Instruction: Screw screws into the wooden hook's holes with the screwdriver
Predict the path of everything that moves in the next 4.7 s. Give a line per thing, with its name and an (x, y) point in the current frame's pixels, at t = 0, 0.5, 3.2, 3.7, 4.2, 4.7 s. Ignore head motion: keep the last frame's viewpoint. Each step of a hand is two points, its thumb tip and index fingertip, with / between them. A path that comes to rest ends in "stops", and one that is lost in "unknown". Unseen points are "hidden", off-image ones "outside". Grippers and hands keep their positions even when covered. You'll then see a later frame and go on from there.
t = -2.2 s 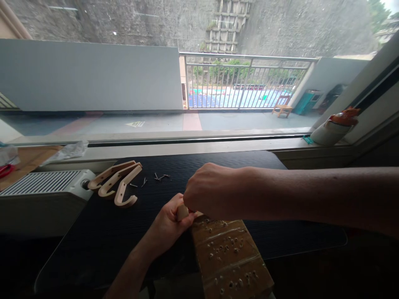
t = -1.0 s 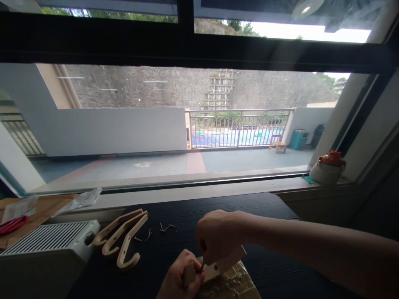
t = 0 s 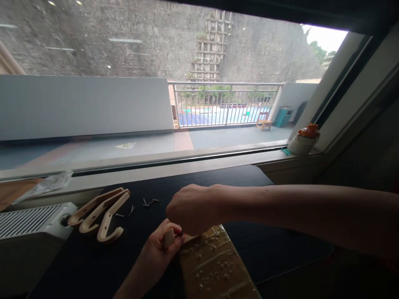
wooden hook: (185, 238) (184, 239) (192, 236) (190, 238) (196, 232) (195, 236)
left hand: (185, 236)/(182, 242) (184, 238)/(182, 245) (188, 236)/(186, 239) (187, 239)/(185, 242) (186, 237)/(186, 240) (187, 236)/(190, 235)

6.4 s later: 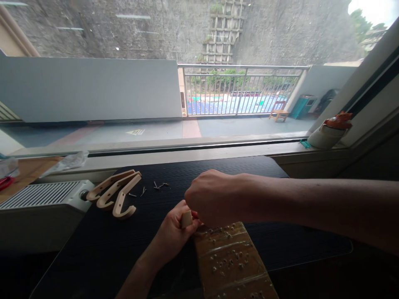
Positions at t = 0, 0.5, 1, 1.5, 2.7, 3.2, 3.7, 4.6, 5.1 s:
wooden hook: (190, 220) (189, 221) (201, 221) (205, 218) (204, 222) (209, 217) (209, 217) (206, 222) (209, 217)

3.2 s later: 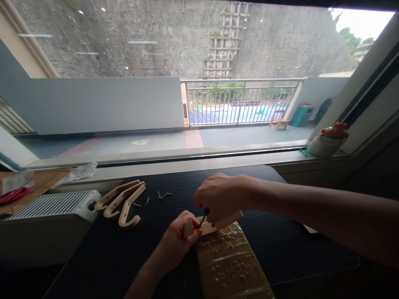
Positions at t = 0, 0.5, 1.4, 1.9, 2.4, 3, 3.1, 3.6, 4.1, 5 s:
black-handled screwdriver: (206, 212) (204, 212) (201, 212) (200, 216) (199, 214) (199, 212) (200, 210) (242, 195) (247, 211) (239, 176)
wooden hook: (211, 226) (211, 225) (208, 230) (211, 226) (207, 230) (212, 226) (212, 225) (213, 227) (212, 226) (206, 205)
metal screw: hidden hidden hidden hidden hidden (199, 228) (200, 227) (202, 229) (201, 229) (196, 206)
left hand: (201, 230)/(200, 233) (202, 229)/(200, 234) (201, 230)/(198, 233) (201, 229)/(200, 231) (201, 230)/(199, 232) (201, 229)/(200, 232) (201, 230)/(200, 232) (203, 231)/(202, 227) (196, 241)/(182, 213) (180, 177)/(188, 179)
right hand: (209, 220)/(208, 213) (201, 223)/(204, 218) (200, 223)/(203, 212) (201, 220)/(207, 215) (204, 216)/(202, 219) (207, 209)/(207, 213) (205, 211)/(210, 211) (238, 203)/(236, 203) (248, 219)/(240, 209) (232, 179)/(230, 178)

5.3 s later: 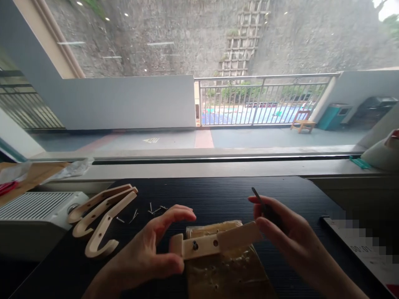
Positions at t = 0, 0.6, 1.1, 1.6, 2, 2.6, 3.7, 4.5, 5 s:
black-handled screwdriver: (267, 210) (258, 217) (261, 222) (261, 224) (261, 224) (262, 224) (236, 214) (207, 227) (204, 226)
metal screw: (195, 245) (196, 245) (196, 245) (196, 246) (196, 247) (197, 246) (198, 245) (201, 282) (198, 279)
left hand: (181, 265)/(193, 217) (193, 272)/(195, 243) (191, 265)/(193, 246) (193, 263)/(192, 247) (194, 264)/(194, 249) (193, 275)/(199, 239) (200, 256)/(200, 249) (203, 255)/(200, 249) (203, 258)/(200, 246)
right hand: (258, 218)/(252, 201) (248, 227)/(244, 211) (248, 226)/(245, 214) (247, 226)/(242, 216) (248, 227)/(243, 218) (248, 230)/(244, 218) (234, 220)/(222, 214) (204, 227)/(201, 216) (202, 226)/(198, 215)

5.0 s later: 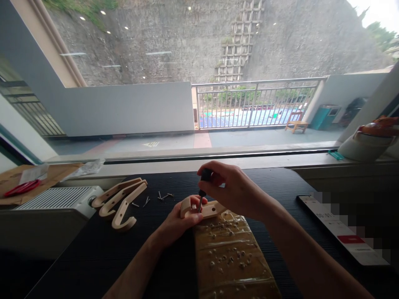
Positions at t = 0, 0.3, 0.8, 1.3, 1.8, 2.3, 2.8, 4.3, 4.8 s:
right hand: (202, 184)/(199, 180) (203, 185)/(196, 175) (204, 190)/(183, 173) (207, 184)/(187, 166) (204, 183)/(186, 168) (200, 183)/(185, 170) (201, 184)/(186, 168) (200, 180)/(190, 170) (199, 181)/(191, 170)

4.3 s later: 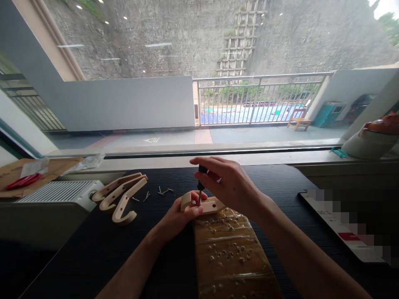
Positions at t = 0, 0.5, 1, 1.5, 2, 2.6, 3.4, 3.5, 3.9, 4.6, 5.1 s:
black-handled screwdriver: (201, 181) (201, 181) (201, 181) (201, 180) (200, 182) (200, 182) (201, 182) (200, 182) (200, 182) (207, 174) (202, 180)
left hand: (204, 207)/(199, 207) (204, 207)/(201, 207) (204, 207)/(202, 206) (204, 207)/(202, 206) (204, 207)/(204, 204) (204, 207)/(204, 204) (204, 207)/(202, 205) (204, 207)/(202, 206) (204, 207)/(201, 206) (202, 215)/(201, 207) (202, 207)/(201, 206)
right hand: (200, 175)/(190, 164) (199, 176)/(191, 165) (200, 177)/(189, 165) (201, 173)/(192, 162) (201, 175)/(189, 163) (200, 177)/(190, 164) (201, 178)/(190, 165) (200, 178)/(190, 164) (198, 180)/(190, 168) (202, 168)/(201, 165) (196, 176)/(198, 175)

